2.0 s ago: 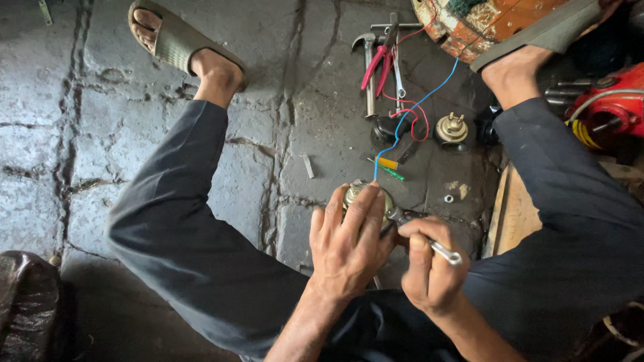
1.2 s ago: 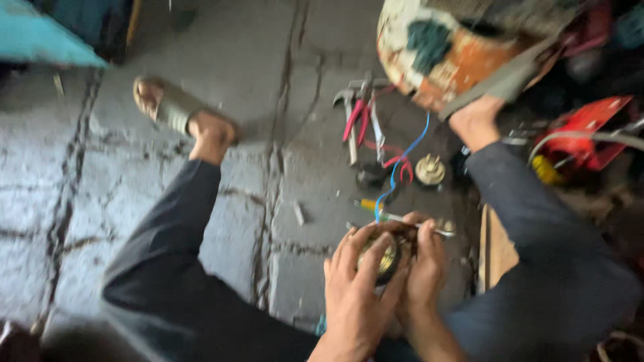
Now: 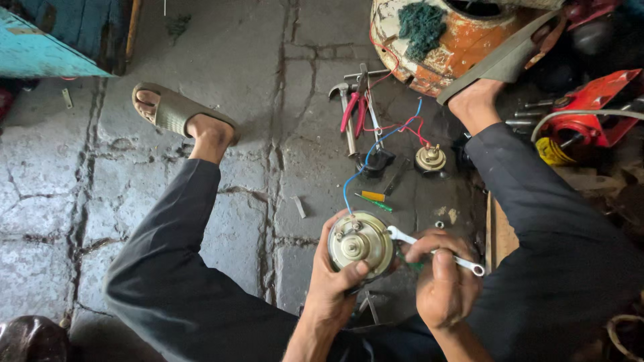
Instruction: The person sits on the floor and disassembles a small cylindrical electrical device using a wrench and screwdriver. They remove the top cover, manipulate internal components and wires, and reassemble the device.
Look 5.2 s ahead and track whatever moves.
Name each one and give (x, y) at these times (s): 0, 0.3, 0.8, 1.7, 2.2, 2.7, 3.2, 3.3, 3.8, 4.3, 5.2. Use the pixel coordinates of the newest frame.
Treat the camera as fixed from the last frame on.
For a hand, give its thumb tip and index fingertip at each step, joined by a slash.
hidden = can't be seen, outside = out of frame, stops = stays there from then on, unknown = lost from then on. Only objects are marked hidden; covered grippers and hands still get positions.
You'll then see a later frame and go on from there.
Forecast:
round metal and black horn with blue wire: (359, 246) (363, 248) (363, 247) (370, 248) (377, 281) (360, 255) (375, 300) (359, 281) (355, 269) (362, 276) (355, 268)
small silver combination wrench: (435, 251) (438, 248) (424, 257) (444, 253) (427, 227) (441, 275) (414, 232) (438, 224) (448, 270) (418, 232) (449, 230)
left hand: (364, 265)/(355, 213) (378, 270)/(350, 214) (377, 269)/(348, 217) (381, 270)/(357, 219) (381, 311)/(383, 239) (365, 279)/(353, 220) (371, 336)/(385, 257) (352, 304)/(361, 239) (352, 296)/(355, 235) (360, 301)/(364, 238) (354, 291)/(353, 233)
right hand: (446, 256)/(421, 250) (448, 249)/(427, 244) (415, 256)/(413, 247) (434, 243)/(427, 236) (430, 216)/(417, 239) (422, 261)/(423, 253) (417, 226)/(404, 251) (439, 221)/(420, 236) (440, 267)/(413, 272) (420, 223)/(407, 249) (453, 235)/(425, 240)

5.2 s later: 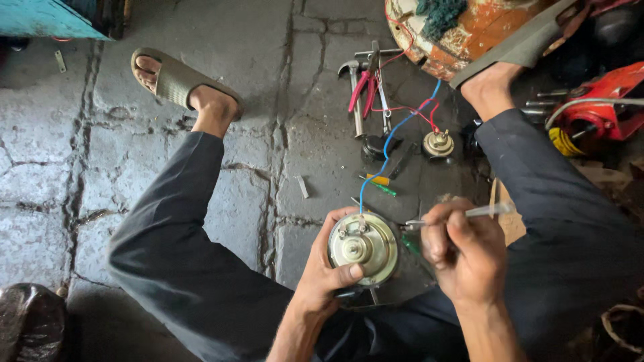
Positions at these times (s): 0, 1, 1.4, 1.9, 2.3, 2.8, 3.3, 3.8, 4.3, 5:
round metal and black horn with blue wire: (362, 249) (370, 267) (372, 276) (363, 259) (364, 259) (357, 257) (358, 258) (361, 260) (357, 254) (354, 251)
small silver combination wrench: (459, 215) (444, 278) (433, 228) (412, 231) (403, 224) (407, 222) (390, 230) (402, 219) (389, 231) (427, 286)
left hand: (362, 271)/(360, 214) (331, 252)/(354, 221) (363, 257)/(361, 232) (380, 261)/(356, 225) (380, 265)/(360, 239) (372, 261)/(353, 238) (372, 260)/(351, 236) (376, 267)/(359, 238) (374, 260)/(353, 234) (337, 229)/(342, 228)
right hand: (463, 220)/(433, 224) (449, 293)/(414, 267) (449, 219)/(419, 247) (400, 235)/(389, 244) (396, 229)/(382, 232) (399, 233)/(388, 242) (382, 232)/(378, 244) (391, 227)/(379, 240) (387, 234)/(378, 239) (428, 270)/(420, 263)

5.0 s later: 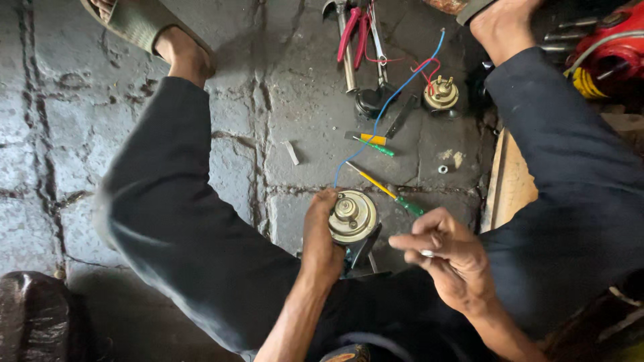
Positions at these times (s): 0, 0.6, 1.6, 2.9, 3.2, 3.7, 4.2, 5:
round metal and black horn with blue wire: (350, 218) (361, 219) (365, 222) (372, 243) (377, 244) (365, 220) (342, 181) (333, 178)
small silver combination wrench: (427, 252) (424, 256) (461, 257) (420, 256) (422, 237) (401, 210) (364, 164) (372, 157)
left hand: (331, 196)/(337, 195) (339, 194)/(346, 190) (338, 200)/(350, 193) (364, 210)/(383, 217) (366, 211)/(377, 211) (354, 194)/(365, 196) (340, 150)/(348, 155) (324, 151)/(329, 151)
right hand: (428, 236)/(420, 229) (438, 268)/(417, 256) (499, 270)/(476, 278) (400, 275)/(393, 255) (402, 260)/(397, 237) (387, 237)/(385, 213) (346, 171)/(340, 162) (351, 151)/(351, 154)

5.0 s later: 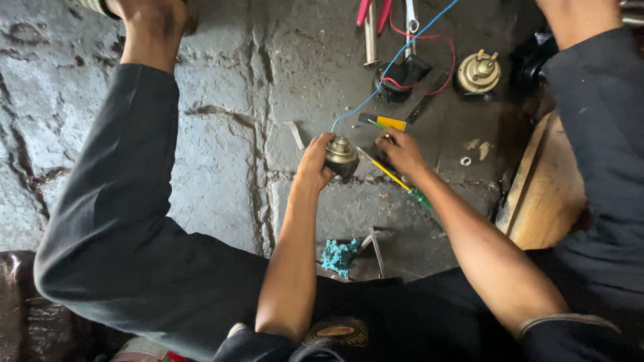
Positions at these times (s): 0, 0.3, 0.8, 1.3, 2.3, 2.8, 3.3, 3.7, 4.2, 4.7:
round metal and black horn with blue wire: (341, 158) (356, 145) (366, 181) (379, 195) (386, 190) (390, 191) (393, 197) (394, 194) (395, 192) (397, 199)
small silver combination wrench: (387, 139) (381, 135) (393, 194) (434, 195) (426, 167) (435, 221) (433, 169) (437, 176) (439, 234) (436, 168)
left hand: (333, 127)/(337, 126) (356, 133)/(343, 114) (361, 180)/(363, 139) (365, 187)/(382, 151) (386, 186)/(388, 151) (390, 182)/(396, 155) (397, 195)/(397, 159) (400, 192)/(392, 158) (395, 182)/(396, 158) (402, 194)/(397, 158)
right hand: (364, 131)/(363, 133) (364, 124)/(356, 125) (385, 200)/(377, 186) (444, 192)/(428, 180) (456, 124)/(435, 141) (433, 228)/(412, 222) (457, 127)/(436, 149) (454, 148)/(432, 170) (436, 252)/(424, 235) (456, 127)/(437, 156)

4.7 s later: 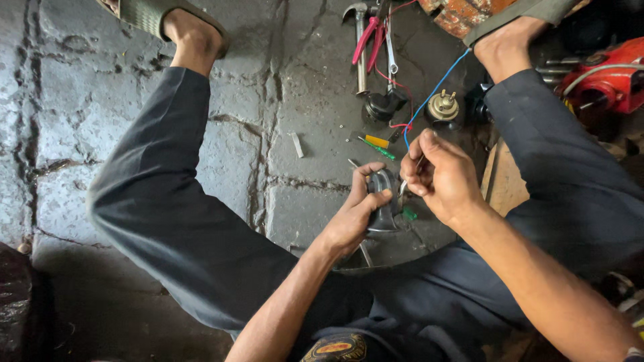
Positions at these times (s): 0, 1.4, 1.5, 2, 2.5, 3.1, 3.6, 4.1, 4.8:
small silver combination wrench: (416, 166) (409, 236) (427, 224) (421, 168) (419, 209) (413, 163) (429, 164) (429, 193) (419, 170)
left hand: (388, 192)/(383, 165) (386, 194)/(381, 167) (389, 193)/(387, 170) (386, 195)/(377, 167) (381, 190)/(378, 169) (382, 188)/(377, 164) (405, 198)/(389, 163) (389, 188)/(385, 164) (384, 189)/(379, 165)
right hand: (429, 132)/(416, 155) (400, 242)/(404, 235) (417, 236)/(411, 231) (440, 139)/(424, 165) (419, 238)/(423, 240) (431, 138)/(417, 162) (443, 130)/(436, 162) (439, 190)/(424, 199) (446, 145)/(426, 168)

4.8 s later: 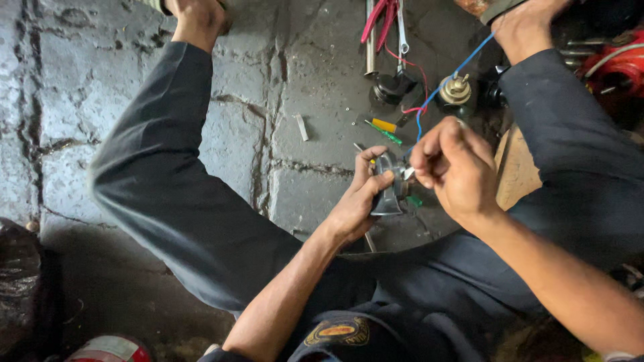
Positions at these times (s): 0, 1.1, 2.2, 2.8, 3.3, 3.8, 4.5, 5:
round metal and black horn with blue wire: (390, 184) (386, 181) (380, 179) (379, 179) (376, 180) (371, 177) (365, 183) (362, 175)
small silver combination wrench: (427, 156) (421, 146) (413, 152) (409, 195) (408, 165) (408, 153) (401, 162) (397, 167)
left hand: (390, 175)/(385, 150) (386, 173)/(379, 148) (380, 174)/(374, 148) (378, 167)/(372, 145) (370, 161)/(373, 152) (362, 154)/(373, 156) (358, 166)/(358, 159) (352, 158)/(354, 154)
right hand: (457, 129)/(435, 153) (441, 108)/(425, 140) (436, 118)/(419, 144) (403, 212)/(396, 207) (389, 164)/(390, 158) (379, 162)/(380, 155) (375, 168)/(373, 167) (370, 164)/(369, 159)

